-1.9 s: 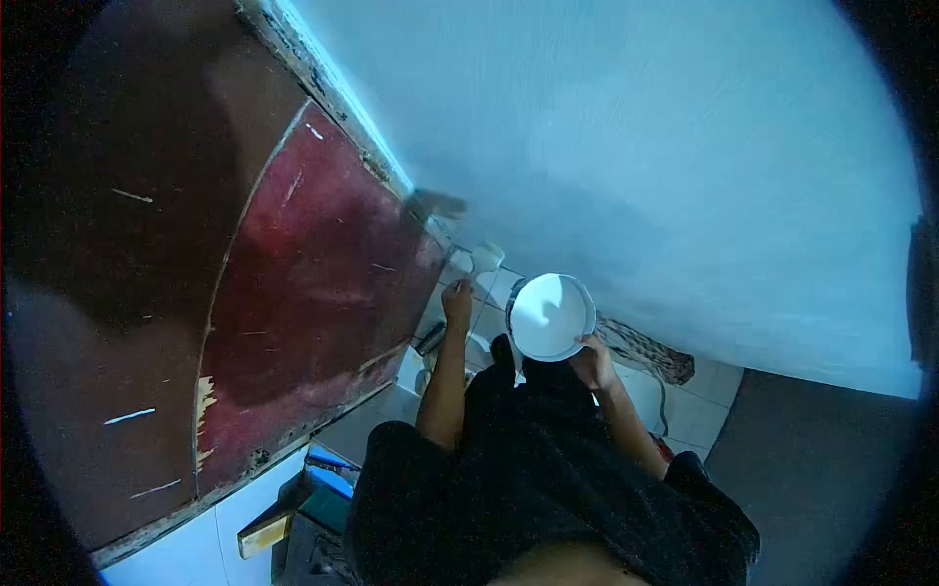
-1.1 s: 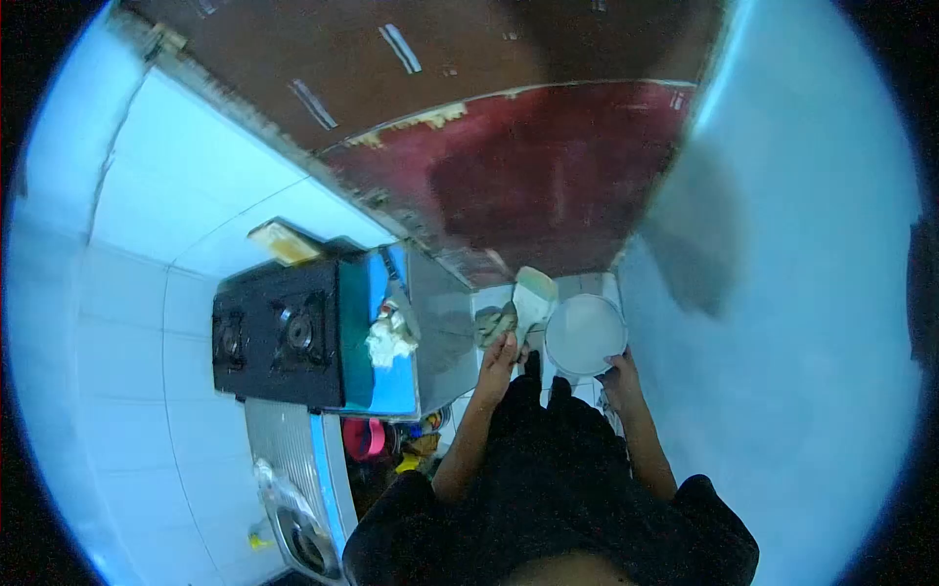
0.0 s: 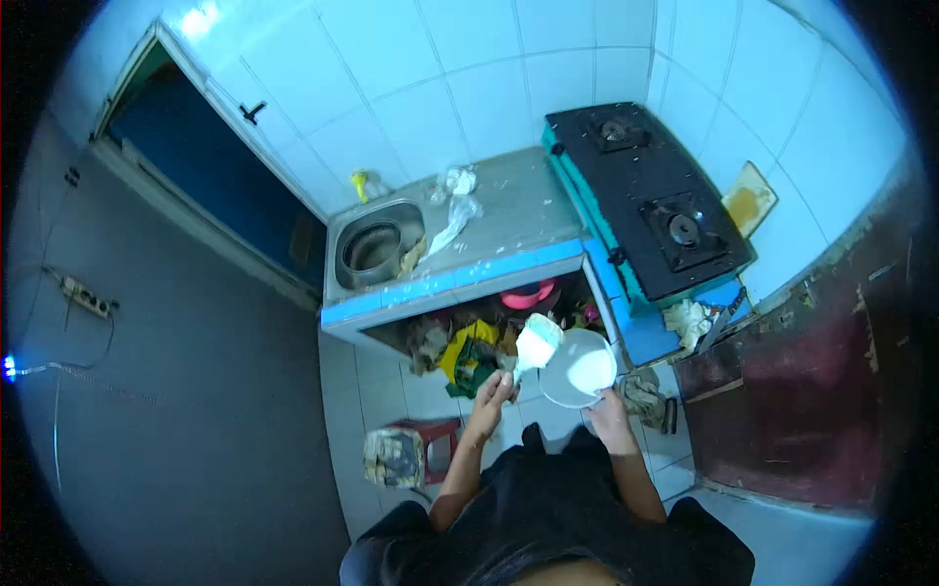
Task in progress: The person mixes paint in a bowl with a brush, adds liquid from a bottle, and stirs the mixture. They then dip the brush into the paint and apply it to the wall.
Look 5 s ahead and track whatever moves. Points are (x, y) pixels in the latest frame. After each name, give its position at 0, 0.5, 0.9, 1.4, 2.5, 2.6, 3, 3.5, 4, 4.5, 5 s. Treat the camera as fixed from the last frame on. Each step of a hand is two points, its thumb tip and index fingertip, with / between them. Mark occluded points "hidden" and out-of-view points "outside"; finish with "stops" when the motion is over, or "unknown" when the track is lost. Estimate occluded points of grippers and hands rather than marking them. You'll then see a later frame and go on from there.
paint brush: (536, 344) (453, 314) (417, 271) (393, 257) (398, 274) (398, 274) (399, 280) (382, 255) (383, 242) (388, 249) (390, 248)
white plastic paint bowl: (578, 368) (498, 328) (465, 297) (427, 278) (424, 277) stops
left hand: (508, 375)/(514, 386) (445, 353)/(455, 352) (417, 307)/(426, 308) (389, 286)/(398, 290) (382, 285)/(386, 291) (381, 283)/(386, 289) (385, 289)/(388, 290) (380, 258)/(380, 253) (379, 250)/(378, 248) (384, 252)/(383, 252) (394, 247)/(397, 248)
right hand: (600, 390)/(598, 375) (527, 342)/(525, 328) (491, 308)/(489, 296) (448, 283)/(453, 263) (443, 281)/(456, 265) (444, 282)/(456, 264) (441, 279)/(453, 263) (449, 191)/(452, 180) (458, 171)/(451, 166) (461, 172)/(461, 173) (464, 164)/(461, 163)

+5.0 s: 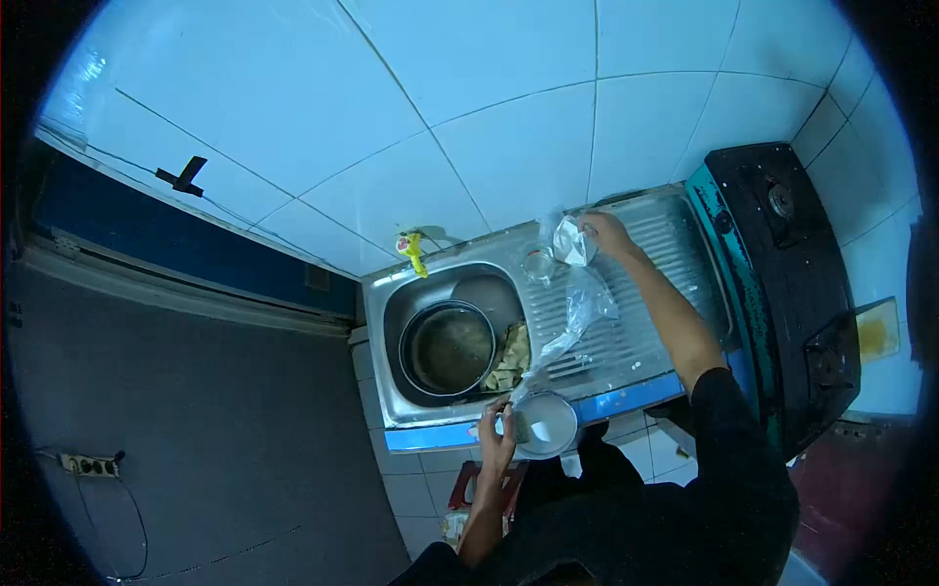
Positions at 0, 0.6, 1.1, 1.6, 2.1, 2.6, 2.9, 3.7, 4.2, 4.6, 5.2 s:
plastic bag of white paint: (572, 240) (571, 242) (570, 242) (576, 247) (612, 262) (583, 329) (540, 451) (581, 489) stops
left hand: (508, 408)/(508, 400) (506, 414)/(503, 405) (501, 410)/(498, 404) (527, 381)/(525, 368) (612, 270)/(604, 250) (576, 348)/(581, 348) (533, 433)/(532, 440) (561, 436)/(561, 437) (556, 436)/(559, 437) (553, 435)/(560, 435) (548, 436)/(561, 440)
right hand: (587, 229)/(583, 227) (586, 237)/(582, 230) (584, 236)/(583, 229) (583, 231)/(584, 230) (623, 247)/(616, 246) (606, 372)/(595, 332) (537, 503)/(529, 457) (568, 486)/(565, 489) (571, 485)/(569, 489) (571, 486)/(571, 487) (576, 493)/(577, 488)

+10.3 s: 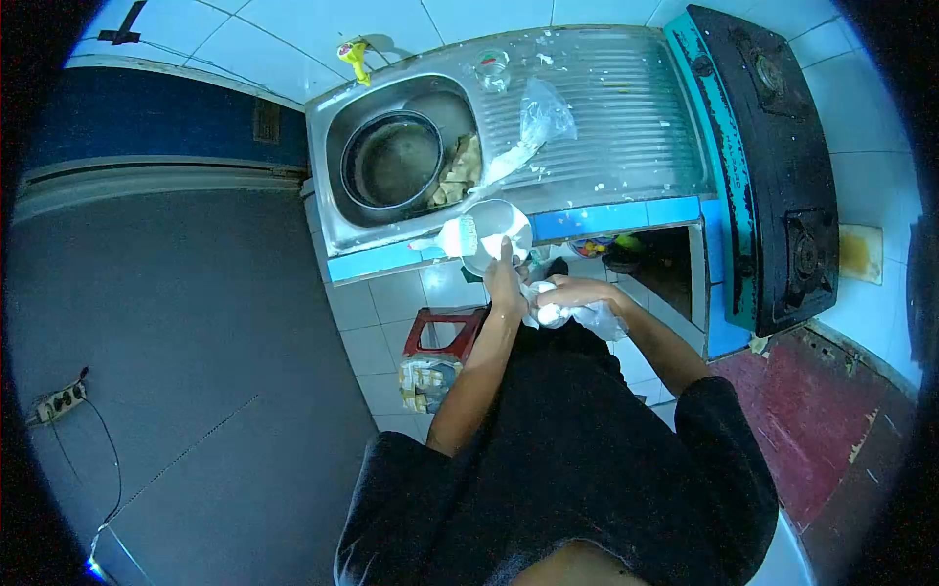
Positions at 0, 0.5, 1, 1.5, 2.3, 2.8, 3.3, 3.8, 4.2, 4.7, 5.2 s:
plastic bag of white paint: (550, 309) (552, 307) (556, 301) (559, 296) (559, 290) (546, 286) (540, 287) (550, 268) (581, 151) (557, 55) (546, 43)
left hand: (504, 241)/(513, 251) (507, 248)/(512, 248) (499, 246)/(513, 244) (501, 245)/(513, 242) (506, 245)/(511, 240) (507, 247)/(513, 247) (502, 253)/(507, 247) (526, 260)/(532, 249) (571, 116)/(572, 109) (556, 4)/(550, 5) (546, 9)/(544, 11)
right hand: (536, 304)/(536, 309) (540, 309)/(544, 301) (549, 304)/(554, 292) (554, 304)/(553, 288) (556, 298)/(557, 288) (553, 298)/(543, 279) (549, 300)/(535, 280) (553, 280)/(549, 258) (573, 171)/(578, 151) (554, 62)/(567, 52) (541, 44)/(558, 41)

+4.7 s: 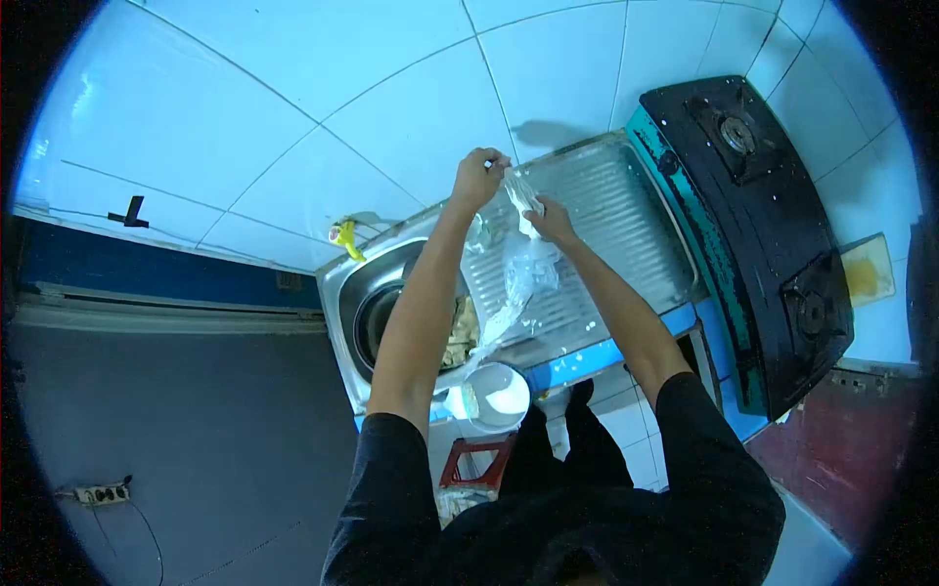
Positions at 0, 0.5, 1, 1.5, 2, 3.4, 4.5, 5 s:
paint brush: (459, 401) (459, 401) (459, 401) (459, 401) (459, 401) (449, 406) (423, 422) (425, 417)
small clear glass: (478, 231) (478, 231) (478, 231) (478, 231) (471, 231) (493, 341) (496, 389) (495, 385)
left hand: (506, 159)/(502, 159) (502, 161)/(501, 162) (525, 221)/(524, 209) (487, 247)/(483, 234) (396, 345)/(392, 333) (430, 420)/(430, 409) (419, 446)/(412, 436) (418, 443)/(410, 431)
right hand: (523, 212)/(535, 194) (511, 190)/(527, 179) (534, 194)/(536, 189) (500, 228)/(505, 226) (477, 256)/(486, 251) (524, 366)/(520, 354) (536, 398)/(531, 393) (540, 393)/(532, 388)

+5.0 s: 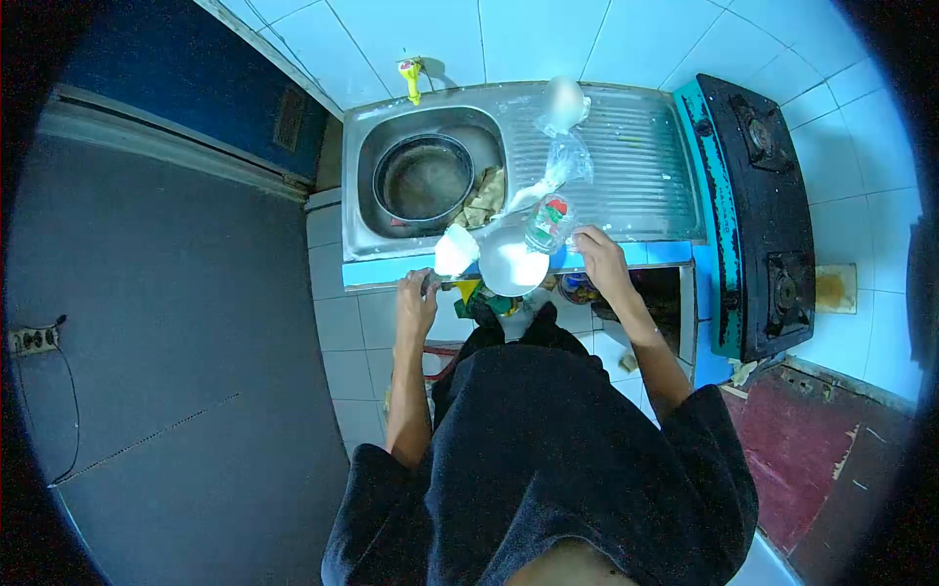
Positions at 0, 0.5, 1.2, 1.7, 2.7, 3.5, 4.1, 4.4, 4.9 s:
paint brush: (453, 253) (458, 251) (463, 246) (467, 246) (487, 250) (521, 267) (505, 253) (506, 252) (503, 245)
small clear glass: (549, 224) (546, 224) (535, 170) (529, 148) (535, 155) stops
left hand: (433, 284)/(426, 271) (437, 280)/(434, 269) (451, 274)/(449, 263) (457, 272)/(459, 263) (478, 257)/(470, 250) (539, 265)/(535, 256) (526, 247)/(510, 252) (513, 249)/(502, 248) (521, 238)/(505, 244)
right hand: (584, 247)/(579, 239) (580, 244)/(576, 238) (555, 195)/(552, 189) (535, 171)/(537, 167) (545, 204)/(558, 193) (542, 267)/(546, 259) stops

